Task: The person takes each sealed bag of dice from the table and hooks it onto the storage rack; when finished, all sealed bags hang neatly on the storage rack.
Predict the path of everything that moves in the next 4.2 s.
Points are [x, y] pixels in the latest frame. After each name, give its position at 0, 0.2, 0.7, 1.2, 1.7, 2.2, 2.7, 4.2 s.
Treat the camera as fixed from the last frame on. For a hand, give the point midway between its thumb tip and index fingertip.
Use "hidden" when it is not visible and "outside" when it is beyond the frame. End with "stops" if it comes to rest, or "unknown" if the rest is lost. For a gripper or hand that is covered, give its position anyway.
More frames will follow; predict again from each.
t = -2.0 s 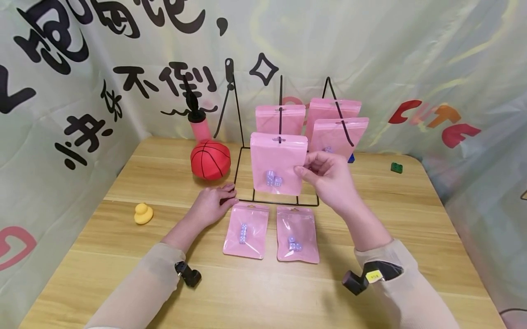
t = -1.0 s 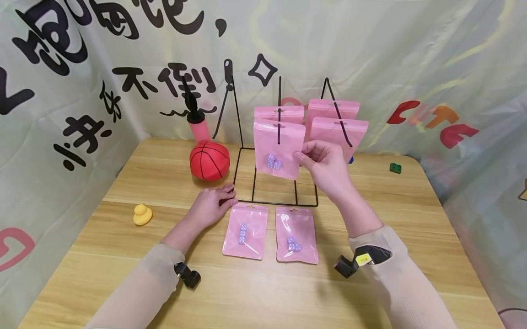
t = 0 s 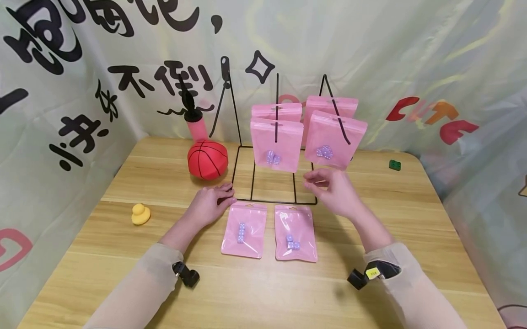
pink sealed bag of dice: [245, 230] [245, 230] [245, 230] [245, 230] [245, 230] [245, 230] [245, 230] [227, 192]
left hand: [239, 195] [239, 196] [239, 196] [239, 196] [236, 194] [232, 213] [236, 219] [213, 185]
right hand: [309, 182] [312, 187] [315, 193] [314, 196] stops

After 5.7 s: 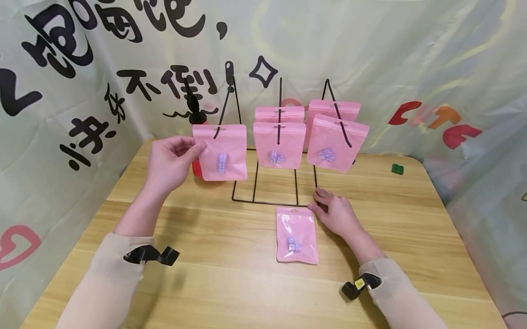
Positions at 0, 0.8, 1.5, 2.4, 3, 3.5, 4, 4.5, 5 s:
pink sealed bag of dice: [221, 153] [229, 131] stops
pink sealed bag of dice: [296, 236] [296, 236] [296, 236] [296, 236] [296, 236] [297, 236] [299, 236] [289, 228] [275, 215]
left hand: [207, 145] [213, 125] [208, 129] [232, 187] [268, 220] [283, 228] [286, 226] [276, 222] [260, 209]

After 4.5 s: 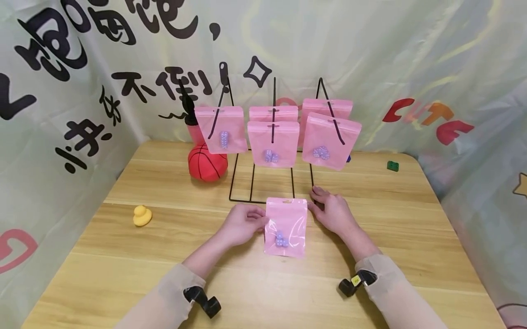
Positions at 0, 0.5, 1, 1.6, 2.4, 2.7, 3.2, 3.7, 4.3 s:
pink sealed bag of dice: [286, 227] [271, 214] [246, 192] [223, 178] [215, 161] [218, 155] [218, 148] [220, 143] hidden
left hand: [272, 220] [256, 208] [228, 188] [203, 174] [196, 156] [200, 151] [202, 142] [203, 137] unknown

